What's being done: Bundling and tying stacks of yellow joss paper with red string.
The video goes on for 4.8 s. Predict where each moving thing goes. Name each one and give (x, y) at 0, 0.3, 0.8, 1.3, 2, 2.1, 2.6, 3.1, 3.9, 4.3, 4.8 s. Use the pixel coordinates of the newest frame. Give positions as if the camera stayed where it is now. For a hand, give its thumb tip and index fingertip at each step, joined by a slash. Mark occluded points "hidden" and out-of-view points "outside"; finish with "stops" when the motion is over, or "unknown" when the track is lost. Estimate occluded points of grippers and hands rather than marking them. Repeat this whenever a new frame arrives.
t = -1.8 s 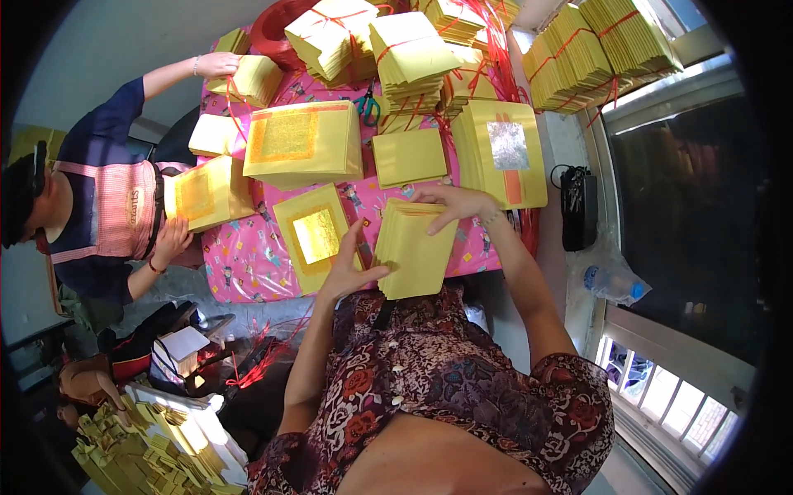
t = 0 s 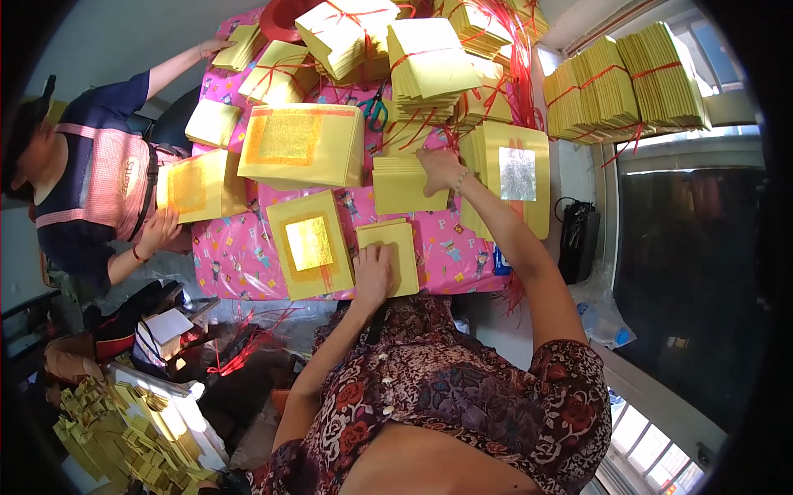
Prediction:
small stack of folded yellow joss paper: (409, 183) (415, 206) (386, 275) (367, 269) (386, 275) (385, 275) (381, 265) (373, 278) (377, 285) (383, 291) (393, 303)
thin packet of folded yellow joss paper: hidden (413, 177) (413, 177) (413, 177) (413, 177) (413, 177) (413, 177) (413, 177) (416, 181) (427, 269) (400, 287)
left hand: (387, 270)/(388, 248) (391, 271)/(390, 246) (367, 250)/(374, 233) (331, 256)/(357, 236) (342, 249)/(365, 229) (342, 249)/(365, 229) (341, 253)/(360, 236) (341, 271)/(358, 256) (348, 271)/(362, 258) (378, 257)/(372, 239) (383, 261)/(377, 240)
right hand: (430, 196)/(424, 160) (436, 224)/(448, 193) (419, 243)/(418, 231) (398, 248)/(394, 243) (390, 265)/(393, 247) (389, 265)/(393, 246) (408, 211)/(412, 202) (430, 168)/(426, 146) (441, 165)/(434, 146) (446, 251)/(445, 216) (416, 290)/(428, 264)

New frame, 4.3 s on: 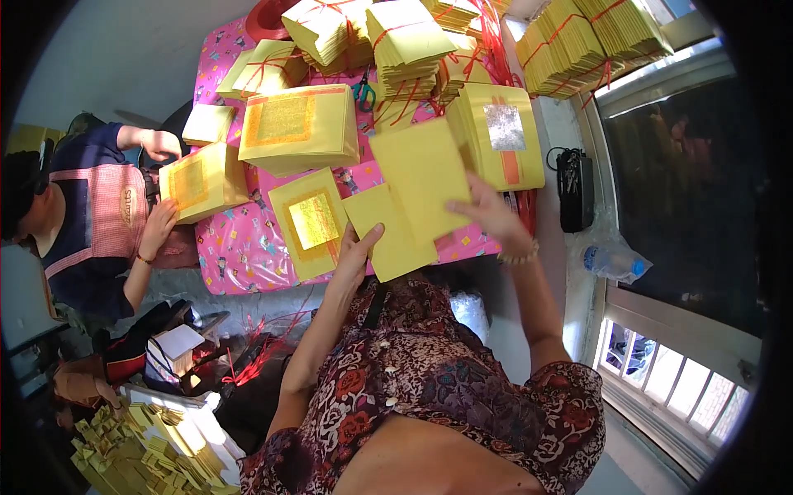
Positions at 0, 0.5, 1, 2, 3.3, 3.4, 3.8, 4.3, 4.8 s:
small stack of folded yellow joss paper: (387, 235) (397, 233) (393, 237) (414, 238) hidden hidden hidden hidden hidden
thin packet of folded yellow joss paper: (424, 179) (404, 232) (401, 240) (414, 239) hidden hidden hidden hidden hidden
bundle of folded yellow joss paper: (408, 40) (408, 40) (408, 40) (408, 40) (408, 40) (408, 40) (407, 36) (423, 115) (412, 130)
red string: (400, 27) (400, 27) (400, 27) (400, 27) (400, 27) (400, 27) (403, 32) (422, 114) (412, 128)
left hand: (380, 227)/(372, 213) (385, 231)/(377, 213) (384, 233)/(381, 223) (388, 221)/(386, 216) (394, 183)/(363, 149) (399, 138)/(365, 107) (406, 51)/(369, 54) (416, 146)/(384, 128) (401, 159)/(393, 148)
right hand: (445, 203)/(440, 172) (422, 253)/(430, 228) (421, 258)/(439, 230) (424, 256)/(430, 216) (452, 123)/(460, 109) (454, 73)/(463, 65) (421, 43)/(427, 40) (444, 129)/(447, 124) (424, 144)/(433, 137)

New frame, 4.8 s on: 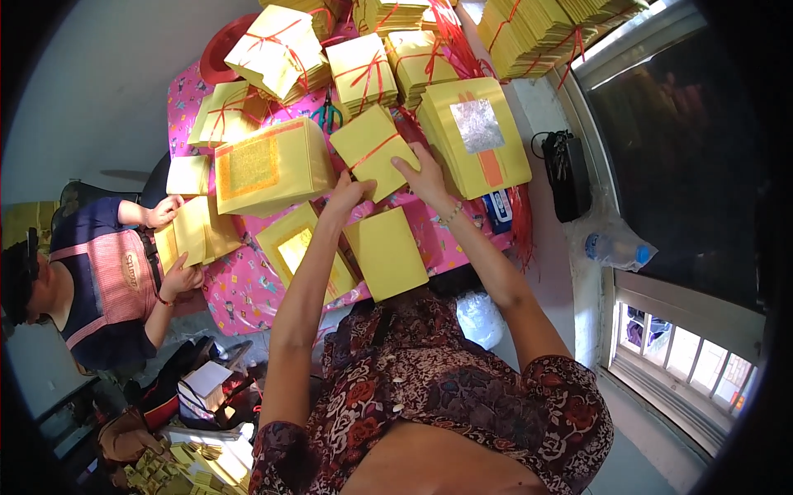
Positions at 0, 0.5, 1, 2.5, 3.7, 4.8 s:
bundle of folded yellow joss paper: (374, 152) (380, 148) (368, 147) (372, 134) (372, 134) (377, 145)
red string: (374, 150) (388, 139) (383, 138) (409, 145) (367, 165) (381, 129)
left hand: (374, 180)/(366, 169) (374, 164)/(355, 162) (384, 167)/(361, 161) (386, 156)/(383, 150) (386, 174)/(367, 154) (361, 167)/(368, 167)
right hand: (393, 162)/(402, 151) (400, 161)/(404, 151) (393, 149)/(403, 135) (462, 156)/(461, 145) (358, 156)/(365, 157) (400, 122)/(404, 115)

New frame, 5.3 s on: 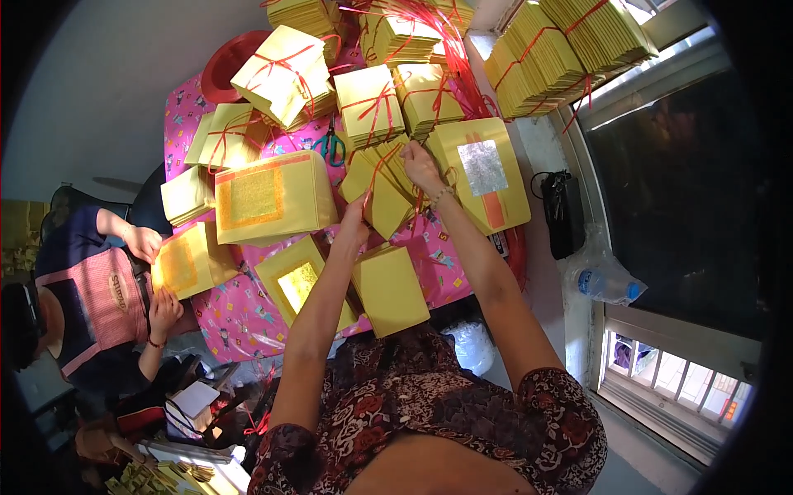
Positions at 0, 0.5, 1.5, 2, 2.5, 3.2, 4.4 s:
red string: (382, 166) (384, 172) (513, 326) (588, 376) hidden hidden hidden
thin packet of folded yellow joss paper: hidden hidden hidden hidden hidden (443, 192) (390, 282)
left hand: (365, 189)/(377, 190) (373, 193)/(347, 206) (379, 188)/(349, 185) (382, 186)/(355, 186) (376, 181)/(370, 188) (423, 212)/(411, 205) (380, 305)/(367, 285)
right hand: (406, 148)/(404, 153) (405, 157)/(402, 162) (599, 356)/(577, 360) unknown

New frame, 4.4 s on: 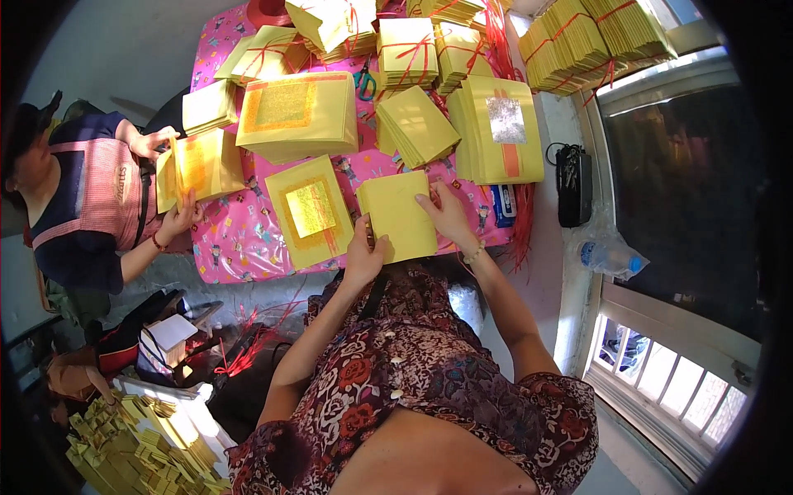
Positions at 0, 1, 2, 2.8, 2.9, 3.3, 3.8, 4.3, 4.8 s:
left hand: (384, 237)/(374, 215) (416, 196)/(394, 154) (396, 202)/(365, 166) (376, 217)/(383, 215) (375, 216)/(385, 216) (374, 215)/(386, 218) (375, 215)/(383, 215) (364, 213)/(343, 194) (408, 237)/(406, 206)
right hand: (418, 197)/(425, 195) (418, 263)/(440, 231) (434, 219)/(437, 210) (399, 211)/(393, 200) (398, 210)/(395, 198) (415, 203)/(398, 204) (411, 202)/(390, 206) (448, 204)/(445, 208) (434, 213)/(437, 216)

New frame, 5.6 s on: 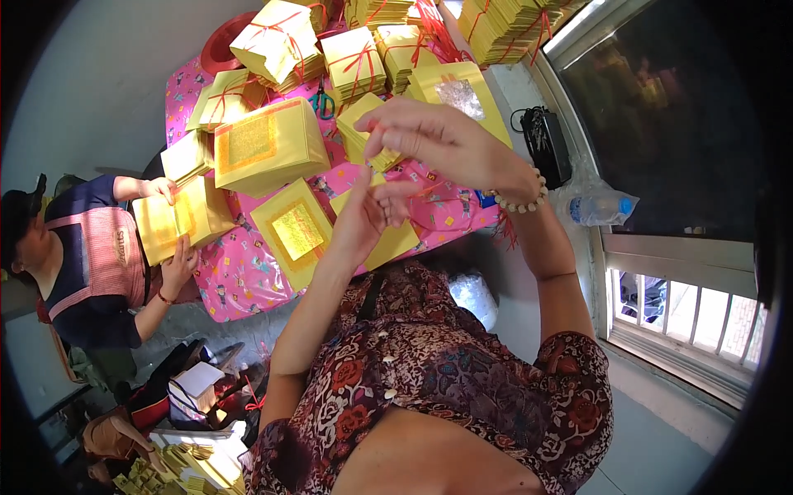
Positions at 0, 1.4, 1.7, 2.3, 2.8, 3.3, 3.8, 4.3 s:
thick stack of folded yellow joss paper: (382, 229) (382, 229) (382, 229) (380, 226) (388, 229) (398, 228) (401, 232) (378, 218)
red string: (403, 179) (363, 199) (378, 222) (380, 226) (390, 229) (399, 227) (409, 266) (351, 221)
left hand: (369, 170)/(409, 192) (303, 210)/(321, 200) (328, 237)/(341, 231) (347, 227)/(359, 225) (351, 233)/(364, 229) (357, 233)/(368, 228) (349, 233)/(363, 227) (360, 228)/(367, 221)
right hand: (394, 137)/(379, 145) (402, 170)/(386, 171) (414, 193)/(406, 193) (402, 200)/(404, 213) (405, 194)/(405, 207) (407, 195)/(405, 206) (413, 191)/(402, 203) (406, 184)/(394, 186)

